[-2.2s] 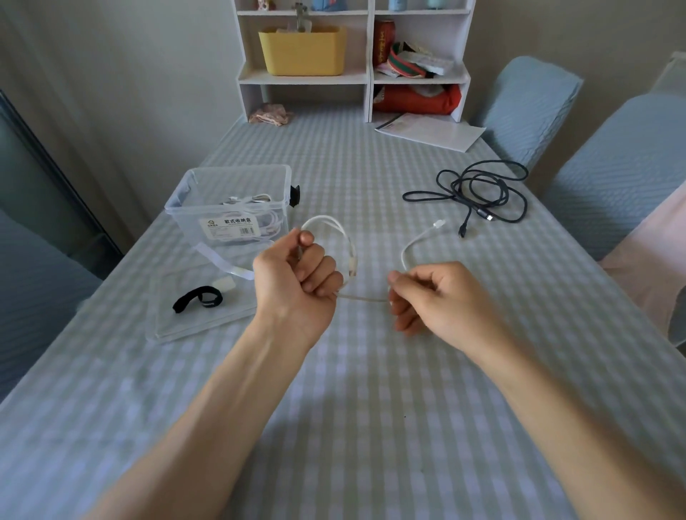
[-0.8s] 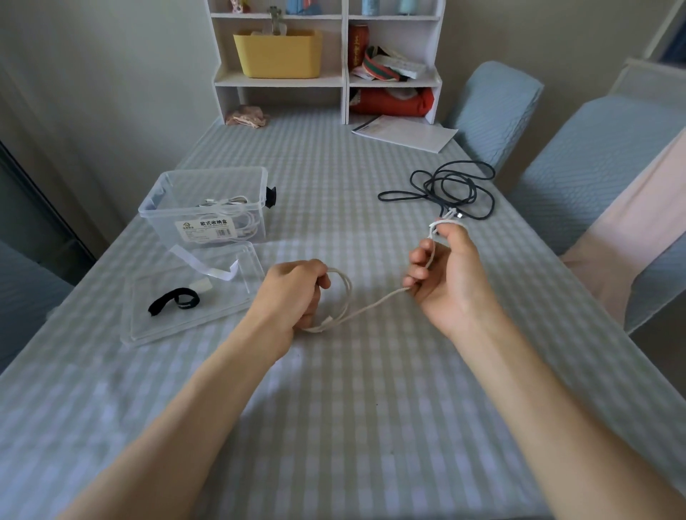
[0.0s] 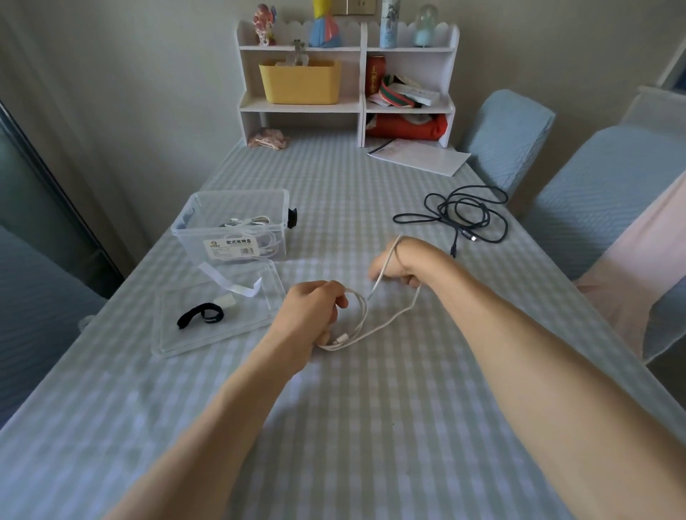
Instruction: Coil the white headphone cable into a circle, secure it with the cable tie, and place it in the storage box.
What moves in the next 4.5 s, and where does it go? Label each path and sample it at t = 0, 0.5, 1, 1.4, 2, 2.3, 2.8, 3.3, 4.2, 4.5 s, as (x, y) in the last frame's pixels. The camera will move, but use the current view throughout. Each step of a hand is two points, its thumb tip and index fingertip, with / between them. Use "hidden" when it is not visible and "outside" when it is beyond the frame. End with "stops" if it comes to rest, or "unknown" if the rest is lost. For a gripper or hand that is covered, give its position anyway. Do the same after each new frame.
white cable: (359, 316) (351, 311) (324, 277) (346, 288) (357, 308) (365, 311) (383, 278) (361, 246) (360, 255) (383, 269)
left hand: (335, 295)/(339, 307) (323, 280)/(327, 290) (291, 269)/(291, 273) (319, 280)/(319, 288) (352, 294)/(346, 271) (348, 291)/(340, 298) (383, 257)/(384, 281) (335, 221)/(328, 219) (339, 235)/(348, 240) (360, 251)/(370, 258)
right hand: (377, 276)/(388, 278) (397, 251)/(406, 257) (353, 298)/(352, 330) (369, 284)/(359, 285) (368, 287)/(353, 295) (377, 283)/(365, 292) (403, 255)/(390, 250) (383, 275)/(370, 263) (390, 265)/(392, 265) (411, 262)/(404, 258)

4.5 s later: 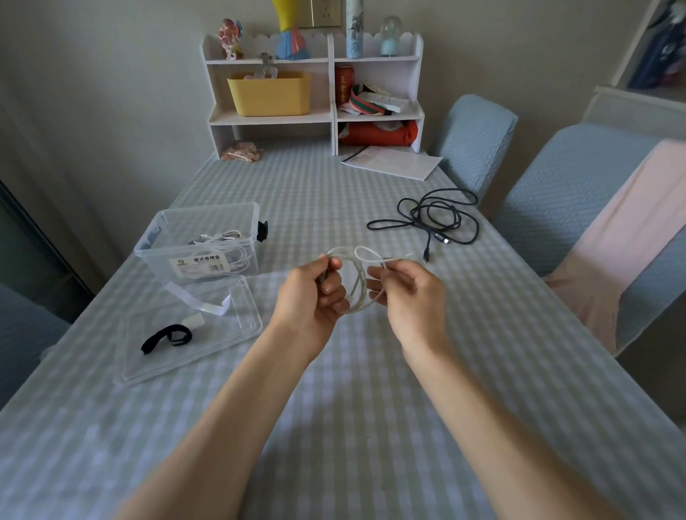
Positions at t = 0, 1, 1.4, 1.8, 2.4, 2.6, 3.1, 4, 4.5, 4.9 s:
white cable: (355, 279) (331, 305) (340, 307) (345, 304) (345, 305) (356, 307) (373, 315) (350, 313) (344, 316) (316, 294)
left hand: (330, 262)/(340, 269) (306, 276)/(314, 280) (317, 275)/(326, 285) (318, 276)/(329, 286) (319, 280)/(327, 286) (331, 279)/(335, 286) (354, 283)/(357, 297) (330, 271)/(339, 288) (326, 270)/(338, 270) (295, 270)/(301, 262)
right hand: (383, 270)/(376, 267) (376, 312)/(366, 304) (384, 286)/(389, 288) (419, 275)/(408, 291) (424, 270)/(418, 286) (401, 278)/(407, 286) (390, 267)/(386, 272) (358, 294)/(362, 319) (355, 288)/(353, 299) (325, 319)/(327, 292)

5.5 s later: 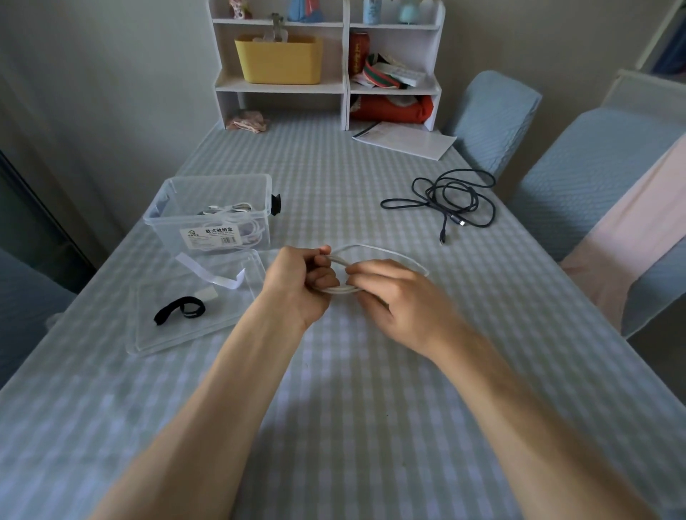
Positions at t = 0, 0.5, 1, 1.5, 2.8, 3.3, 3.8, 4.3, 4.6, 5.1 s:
white cable: (348, 270) (372, 258) (343, 254) (336, 249) (323, 241) (350, 255) (343, 277) (347, 274) (351, 273) (357, 283)
left hand: (323, 262)/(329, 251) (356, 253)/(361, 277) (321, 221)/(308, 243) (307, 225)/(307, 242) (295, 236)/(291, 245) (326, 227)/(343, 244) (329, 239)/(333, 238) (330, 235)/(335, 234) (328, 228)/(345, 229) (339, 240)/(356, 251)
right hand: (357, 289)/(349, 288) (396, 252)/(384, 263) (376, 261)/(369, 275) (357, 256)/(348, 287) (343, 262)/(327, 285) (379, 252)/(365, 280) (365, 252)/(355, 277) (380, 256)/(366, 281) (372, 249)/(354, 276) (367, 254)/(371, 289)

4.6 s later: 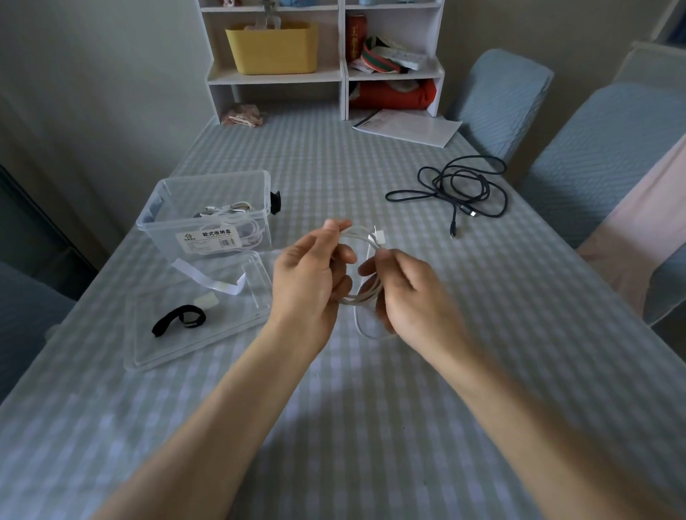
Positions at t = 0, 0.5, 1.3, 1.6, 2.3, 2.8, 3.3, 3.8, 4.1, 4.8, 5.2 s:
white cable: (359, 273) (366, 284) (368, 287) (359, 276) (349, 237) (357, 272) (343, 246) (337, 245) (342, 239) (344, 242) (359, 251)
left hand: (333, 226)/(351, 227) (345, 238)/(363, 250) (348, 258)/(350, 265) (355, 238)/(332, 257) (326, 213)/(342, 232) (352, 230)/(329, 215) (316, 227)/(328, 251) (312, 238)/(333, 261) (318, 236)/(341, 255) (323, 249)/(342, 273) (336, 266)/(332, 293)
right hand: (381, 247)/(362, 276) (376, 252)/(381, 289) (385, 275)/(403, 290) (373, 256)/(386, 266) (366, 229)/(391, 261) (356, 242)/(390, 271) (357, 235)/(378, 276) (347, 265)/(342, 269) (362, 267)/(347, 275) (339, 256)/(347, 251) (378, 237)/(388, 269)

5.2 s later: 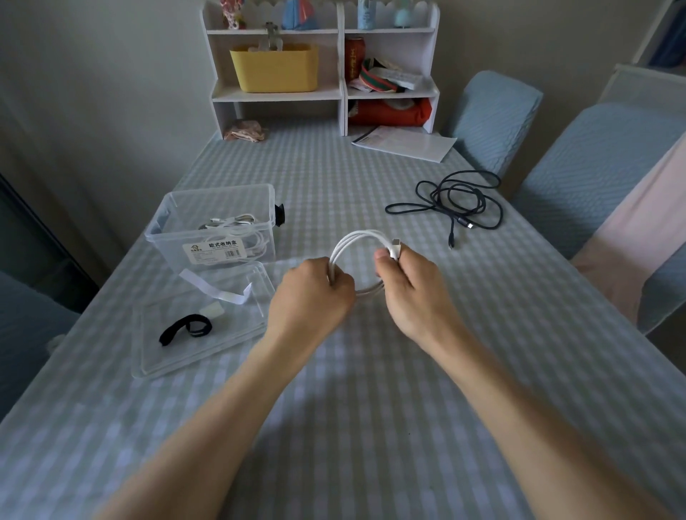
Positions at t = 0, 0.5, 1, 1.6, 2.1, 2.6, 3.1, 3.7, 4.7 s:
white cable: (361, 262) (356, 275) (356, 298) (361, 310) (360, 311) (359, 311) (357, 302) stops
left hand: (339, 277)/(335, 302) (334, 250)/(347, 264) (336, 268)/(342, 271) (346, 277)/(330, 290) (346, 281)/(326, 297) (356, 285)/(333, 312) (358, 262)/(337, 285) (357, 263)/(342, 286) (360, 265)/(342, 300)
right hand: (380, 248)/(390, 279) (360, 265)/(374, 295) (362, 275)/(381, 304) (368, 287)/(386, 306) (373, 289)/(391, 310) (371, 287)/(391, 309) (363, 294)/(377, 314) (375, 286)/(372, 302) (370, 300)/(383, 300)

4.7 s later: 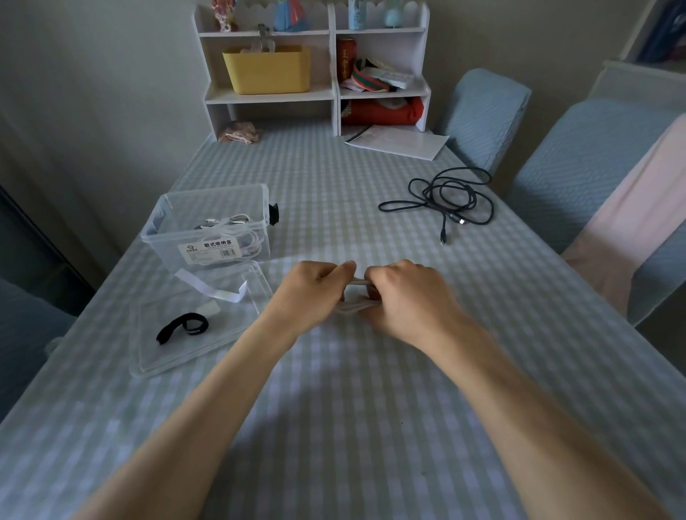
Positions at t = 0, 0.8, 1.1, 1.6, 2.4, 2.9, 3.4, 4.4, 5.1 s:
white cable: (354, 296) (354, 304) (354, 300) (342, 304) (342, 309) (335, 307) (338, 320) (322, 338) (216, 306)
left hand: (352, 260)/(336, 295) (318, 328)/(326, 302) (315, 311)/(322, 298) (308, 313)/(319, 292) (322, 299)/(319, 291) (318, 295)/(314, 288) (310, 311)/(315, 298) (266, 343)/(281, 336) (206, 307)/(190, 320)
right hand: (363, 295)/(376, 294) (345, 324)/(356, 307) (341, 316)/(367, 307) (327, 316)/(351, 299) (331, 317)/(345, 288) (339, 303)/(339, 295) (332, 333)/(342, 317) (320, 313)/(326, 337) (265, 300)/(261, 284)

